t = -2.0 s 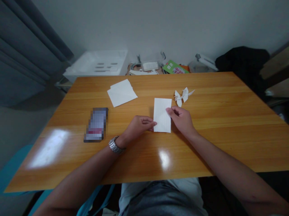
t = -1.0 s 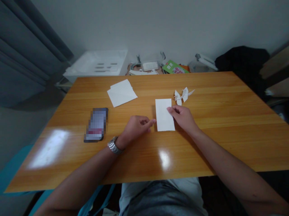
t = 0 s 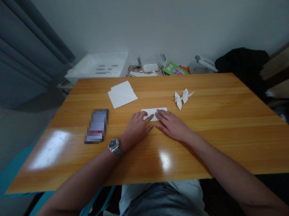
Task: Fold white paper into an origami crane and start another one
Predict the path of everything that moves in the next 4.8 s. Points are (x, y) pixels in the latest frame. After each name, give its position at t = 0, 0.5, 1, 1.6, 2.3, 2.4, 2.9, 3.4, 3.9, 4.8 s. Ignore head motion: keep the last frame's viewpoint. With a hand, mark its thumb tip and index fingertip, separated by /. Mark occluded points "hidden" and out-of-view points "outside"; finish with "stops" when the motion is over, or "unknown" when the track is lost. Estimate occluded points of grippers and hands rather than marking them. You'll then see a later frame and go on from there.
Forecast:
left hand: (154, 125)/(153, 115) (153, 128)/(154, 116) (151, 127)/(151, 115) (151, 127)/(154, 116) (150, 125)/(153, 116) (151, 125)/(152, 117) (153, 127)/(152, 114) (152, 131)/(152, 118) (151, 129)/(154, 117) (153, 129)/(154, 120)
right hand: (157, 126)/(154, 114) (154, 132)/(152, 115) (157, 130)/(156, 114) (158, 130)/(154, 116) (168, 121)/(165, 116) (167, 121)/(163, 115) (161, 128)/(157, 121) (161, 128)/(155, 122) (161, 129)/(155, 121) (162, 122)/(158, 123)

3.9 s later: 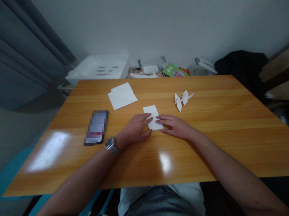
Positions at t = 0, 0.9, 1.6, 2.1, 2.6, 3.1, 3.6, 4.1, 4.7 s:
folded white paper sheet: (154, 118) (155, 118) (157, 120) stops
left hand: (151, 131)/(154, 119) (153, 131)/(154, 122) (151, 125)/(150, 126) (152, 122)/(153, 114) (152, 124)/(154, 115) (152, 124)/(152, 116) (151, 124)/(152, 117) (151, 123)/(152, 117) (151, 118)/(151, 115)
right hand: (161, 131)/(155, 123) (162, 124)/(158, 124) (162, 120)/(162, 123) (161, 120)/(165, 124) (161, 121)/(160, 118) (161, 122)/(159, 115) (161, 122)/(160, 117) (161, 121)/(160, 117) (161, 118)/(161, 118)

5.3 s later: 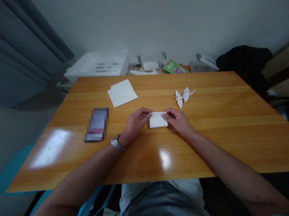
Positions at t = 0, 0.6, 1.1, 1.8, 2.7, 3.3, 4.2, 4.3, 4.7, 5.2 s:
folded white paper sheet: (158, 120) (158, 120) (158, 120) (160, 125) (158, 126) (159, 128) (163, 117) stops
left hand: (152, 114)/(151, 113) (152, 114)/(152, 113) (152, 115)/(152, 114) (155, 119)/(154, 115) (156, 119)/(155, 120) (156, 119)/(154, 120) (156, 117)/(151, 118) (155, 117)/(150, 115) (157, 118)/(153, 116) (156, 116)/(154, 117)
right hand: (161, 115)/(162, 117) (161, 115)/(162, 116) (161, 115)/(163, 117) (160, 119)/(160, 121) (159, 120)/(160, 123) (158, 122)/(158, 125) (165, 112)/(164, 115) (165, 112)/(165, 115) stops

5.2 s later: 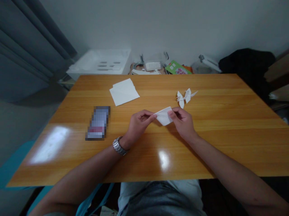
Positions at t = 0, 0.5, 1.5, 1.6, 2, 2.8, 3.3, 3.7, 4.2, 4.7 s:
folded white paper sheet: (164, 116) (161, 117) (162, 122) (162, 121) (160, 121) (156, 128) (157, 126) (160, 122) (162, 119) (161, 120)
right hand: (169, 112)/(168, 115) (165, 113)/(165, 117) (165, 113)/(166, 118) (165, 112)/(166, 117) (165, 113)/(166, 118) (159, 121)/(159, 124) (162, 118)/(161, 122) (164, 116)/(164, 119) (167, 113)/(166, 116) (166, 114)/(165, 117)

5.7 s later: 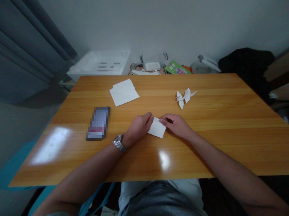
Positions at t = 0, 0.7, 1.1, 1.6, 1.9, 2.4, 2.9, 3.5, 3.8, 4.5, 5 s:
folded white paper sheet: (157, 128) (159, 120) (159, 118) (160, 118) (159, 118) (159, 117) (160, 116) (160, 117) (160, 117) (152, 117) (151, 117)
left hand: (154, 117)/(152, 122) (156, 125)/(156, 114) (155, 124)/(156, 113) (153, 128)/(158, 120) (152, 132)/(160, 122) (153, 132)/(160, 122) (152, 133)/(160, 126) (153, 133)/(157, 118) (153, 133)/(156, 117) (151, 123)/(152, 112) (150, 123)/(152, 113)
right hand: (160, 120)/(159, 123) (162, 117)/(159, 114) (161, 122)/(156, 113) (163, 120)/(156, 111) (160, 121)/(156, 111) (160, 120)/(157, 110) (163, 119)/(160, 108) (162, 119)/(160, 108) (162, 119)/(159, 108) (161, 124)/(156, 117) (160, 124)/(155, 118)

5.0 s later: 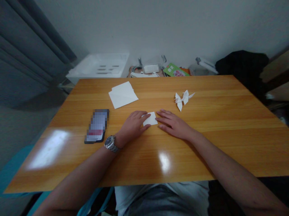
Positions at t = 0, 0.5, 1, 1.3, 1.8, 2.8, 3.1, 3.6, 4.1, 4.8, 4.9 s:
folded white paper sheet: (150, 119) (152, 120) (151, 119) (152, 120) (152, 120) (157, 116) (157, 115) (155, 116) (153, 115) (152, 118) (152, 118)
left hand: (150, 125)/(151, 115) (149, 125)/(154, 118) (152, 127)/(153, 118) (152, 125)/(154, 119) (153, 126)/(153, 108) (149, 125)/(158, 116) (148, 127)/(158, 118) (154, 128)/(158, 121) (153, 126)/(156, 117) (152, 126)/(153, 118) (152, 125)/(153, 118)
right hand: (160, 126)/(155, 120) (160, 126)/(156, 121) (160, 126)/(156, 123) (158, 126)/(155, 123) (158, 124)/(156, 124) (166, 114)/(169, 116) (166, 114)/(168, 116) (161, 121)/(157, 112) (159, 126)/(154, 118) (158, 128)/(152, 121) (159, 127)/(153, 120)

